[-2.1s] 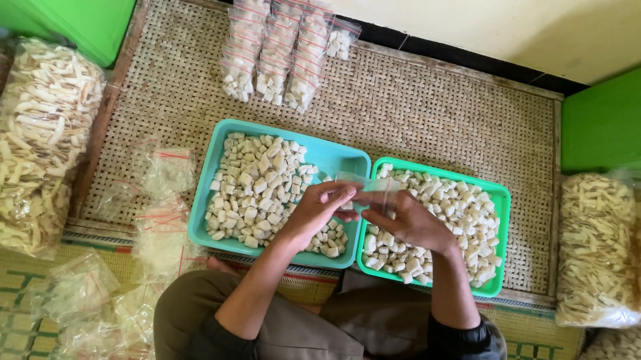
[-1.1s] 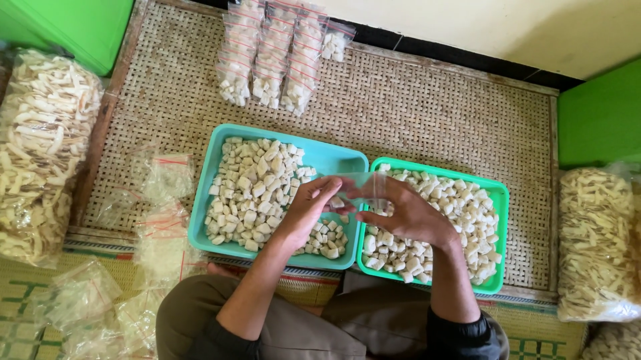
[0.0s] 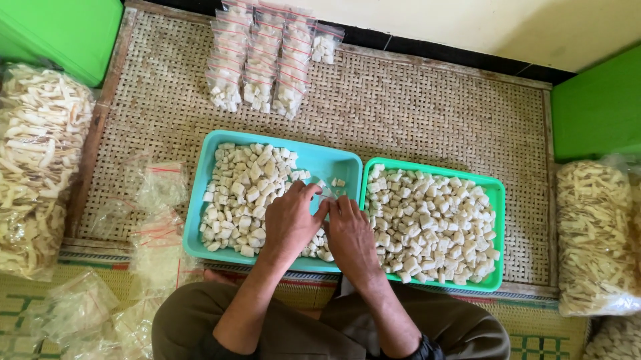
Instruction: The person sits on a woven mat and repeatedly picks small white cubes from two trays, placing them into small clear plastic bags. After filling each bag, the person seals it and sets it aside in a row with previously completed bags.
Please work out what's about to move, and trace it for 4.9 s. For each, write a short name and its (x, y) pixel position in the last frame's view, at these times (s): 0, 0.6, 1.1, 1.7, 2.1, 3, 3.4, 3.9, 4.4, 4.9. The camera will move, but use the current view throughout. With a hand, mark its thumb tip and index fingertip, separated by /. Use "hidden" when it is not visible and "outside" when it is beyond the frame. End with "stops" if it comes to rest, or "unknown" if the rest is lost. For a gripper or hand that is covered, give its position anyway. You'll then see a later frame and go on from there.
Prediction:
small clear zip bag with red seal: (322, 190) (309, 191) (300, 187) (309, 194) (312, 201) (339, 186) (337, 194) (296, 156) (277, 150) (279, 153)
small white cube: hidden hidden hidden (321, 199) (320, 201) (316, 206) (314, 209) (277, 166) (264, 163) (264, 165)
left hand: (326, 200)/(320, 191) (297, 182)/(301, 178) (285, 180)/(287, 174) (307, 188)/(307, 190) (311, 195)/(313, 202) (320, 183)/(331, 189) (323, 184)/(331, 199) (268, 150)/(284, 156) (252, 148)/(267, 152) (251, 148)/(266, 152)
right hand: (324, 225)/(330, 207) (327, 215)/(330, 187) (326, 189)/(329, 181) (318, 205)/(326, 199) (319, 216)/(321, 201) (342, 211)/(339, 197) (336, 218)/(327, 200) (367, 191)/(359, 177) (306, 179)/(306, 177) (297, 182)/(301, 178)

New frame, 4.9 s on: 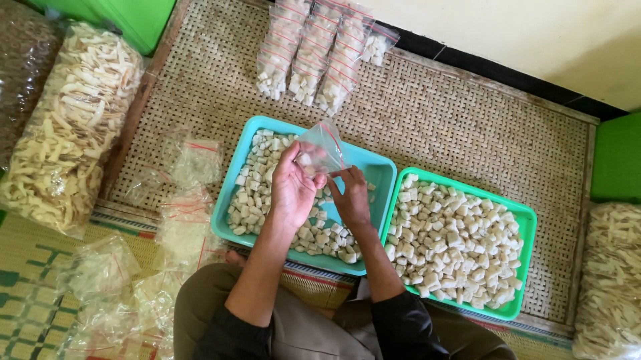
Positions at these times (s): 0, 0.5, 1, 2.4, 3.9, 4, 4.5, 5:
small clear zip bag with red seal: (322, 149) (359, 178) (360, 182) (373, 196) (358, 213) (359, 213) (334, 177) (341, 182)
small white cube: hidden (400, 179) (381, 181) (364, 195) hidden hidden hidden hidden
left hand: (295, 140)/(309, 146) (330, 160)/(346, 166) (339, 167)/(354, 168) (370, 214)/(369, 165) (374, 203)/(384, 199) (370, 201)/(383, 199) (317, 155)/(343, 144) (324, 158)/(346, 145)
right hand: (328, 180)/(332, 176) (407, 182)/(408, 183) (383, 187)/(388, 181) (368, 214)/(371, 205) (364, 226)/(355, 226) (368, 223)/(354, 215) (363, 225)/(361, 216) (347, 236)/(350, 231)

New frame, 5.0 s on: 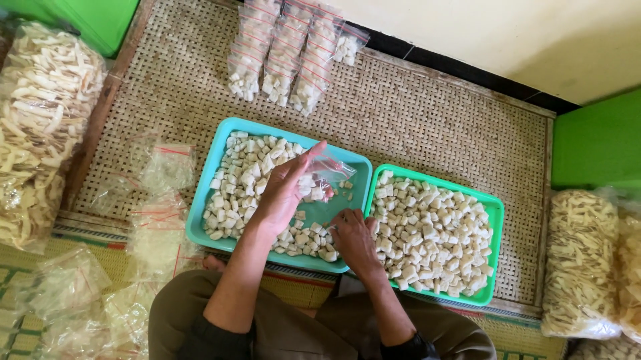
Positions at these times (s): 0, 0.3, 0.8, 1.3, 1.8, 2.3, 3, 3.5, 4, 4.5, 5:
small clear zip bag with red seal: (322, 177) (324, 178) (336, 195) (338, 204) (345, 206) (345, 209) (349, 204) (302, 167) (308, 173) (316, 176) (328, 193)
small white cube: hidden (334, 223) (359, 185) (345, 196) hidden hidden hidden hidden hidden hidden hidden
small white cube: hidden hidden hidden hidden hidden hidden hidden hidden hidden (380, 178) (347, 181)
left hand: (305, 154)/(326, 141) (311, 161)/(327, 148) (330, 183)/(350, 189) (346, 188)/(365, 171) (342, 184)/(360, 179) (340, 189)/(362, 189) (346, 194)/(361, 185) (287, 152)/(304, 144) (295, 158)/(304, 152) (306, 159)/(314, 153) (327, 176)/(338, 174)
right hand: (331, 232)/(334, 227) (333, 225)/(337, 223) (361, 190)/(368, 186) (358, 197)/(351, 192) (351, 228)/(348, 207) (355, 227)/(344, 215) (364, 212)/(353, 199) (330, 214)/(331, 205) (316, 193)/(312, 188) (383, 186)/(387, 173) (351, 188)/(352, 179)

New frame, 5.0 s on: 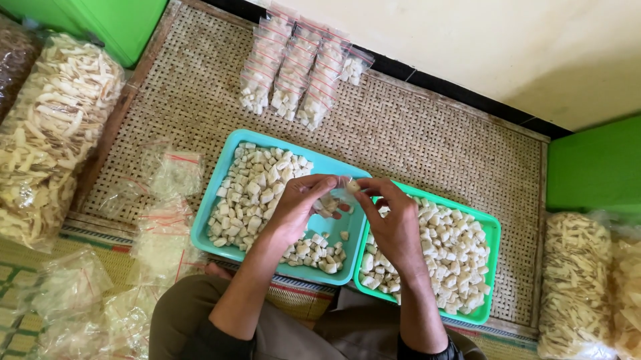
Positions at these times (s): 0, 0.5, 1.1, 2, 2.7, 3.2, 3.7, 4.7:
small clear zip bag with red seal: (335, 197) (339, 197) (344, 210) (317, 167) (311, 174) (324, 186) (326, 187) (330, 204)
small white cube: hidden hidden hidden hidden (356, 182) (346, 176) (338, 177) hidden
left hand: (335, 181)/(344, 180) (336, 175)/(350, 186) (344, 198)/(358, 192) (296, 158)/(312, 150) (295, 156)/(304, 156) (316, 169)/(329, 169) (314, 165)/(329, 168) (328, 179)/(346, 177)
right hand: (357, 193)/(358, 184) (349, 215)/(351, 189) (362, 222)/(345, 207) (323, 213)/(321, 206) (355, 187)/(359, 179) (345, 180)/(352, 177) (342, 194)/(349, 176) (359, 209)/(342, 187)

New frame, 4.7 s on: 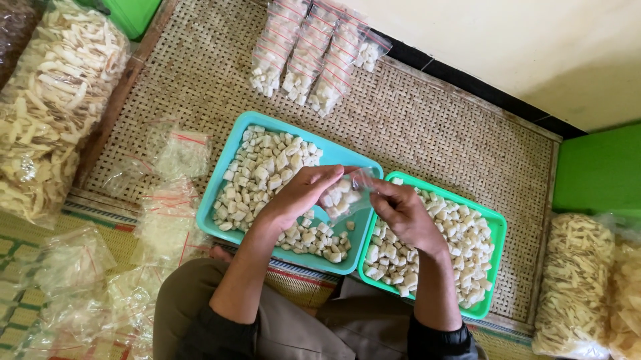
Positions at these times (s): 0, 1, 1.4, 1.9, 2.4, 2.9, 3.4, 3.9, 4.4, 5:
small clear zip bag with red seal: (344, 195) (343, 174) (315, 151) (300, 149) (319, 159) (342, 179) (348, 186) (350, 188) (356, 196) (358, 196)
small white cube: hidden hidden hidden hidden hidden (384, 172) (377, 182) (364, 185) (368, 187) hidden
left hand: (344, 170)/(360, 168) (331, 160)/(351, 157) (281, 132)/(312, 127) (265, 130)/(298, 124) (302, 137)/(315, 136) (328, 159)/(340, 161) (345, 164)/(358, 167) (354, 173)/(367, 169) (369, 190)/(375, 180) (366, 190)/(367, 192)
right hand: (372, 202)/(357, 178) (405, 179)/(372, 165) (325, 199)/(324, 191) (321, 193)/(320, 186) (312, 199)/(320, 189) (384, 182)/(394, 176) (379, 184)/(386, 180) (373, 184)/(367, 176) (385, 191)/(377, 183) (378, 187)/(374, 182)

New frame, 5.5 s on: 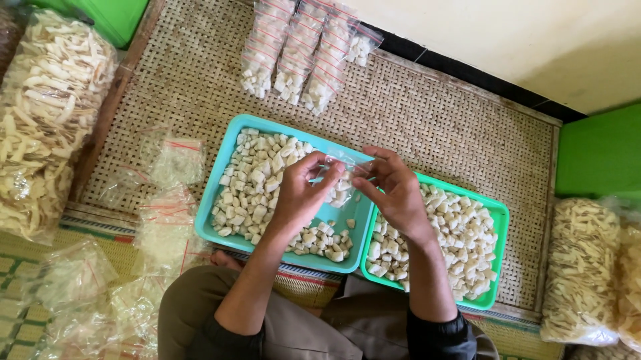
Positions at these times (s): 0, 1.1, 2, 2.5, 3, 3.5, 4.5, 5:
small clear zip bag with red seal: (339, 180) (356, 188) (374, 117) (364, 56) (361, 53) (362, 52) (364, 56) (341, 50)
left hand: (343, 171)/(341, 170) (359, 190)/(359, 172) (320, 155)/(323, 153) (324, 162)/(330, 157) (327, 157)/(332, 154) (329, 161)/(333, 158) (317, 170)/(321, 173) (308, 147)/(311, 144)
right hand: (353, 183)/(363, 148) (373, 170)/(372, 170) (392, 111)/(389, 112) (380, 61)/(376, 61) (375, 48)/(380, 45) (361, 72)/(370, 64) (360, 77)/(372, 69) (381, 142)/(389, 143)

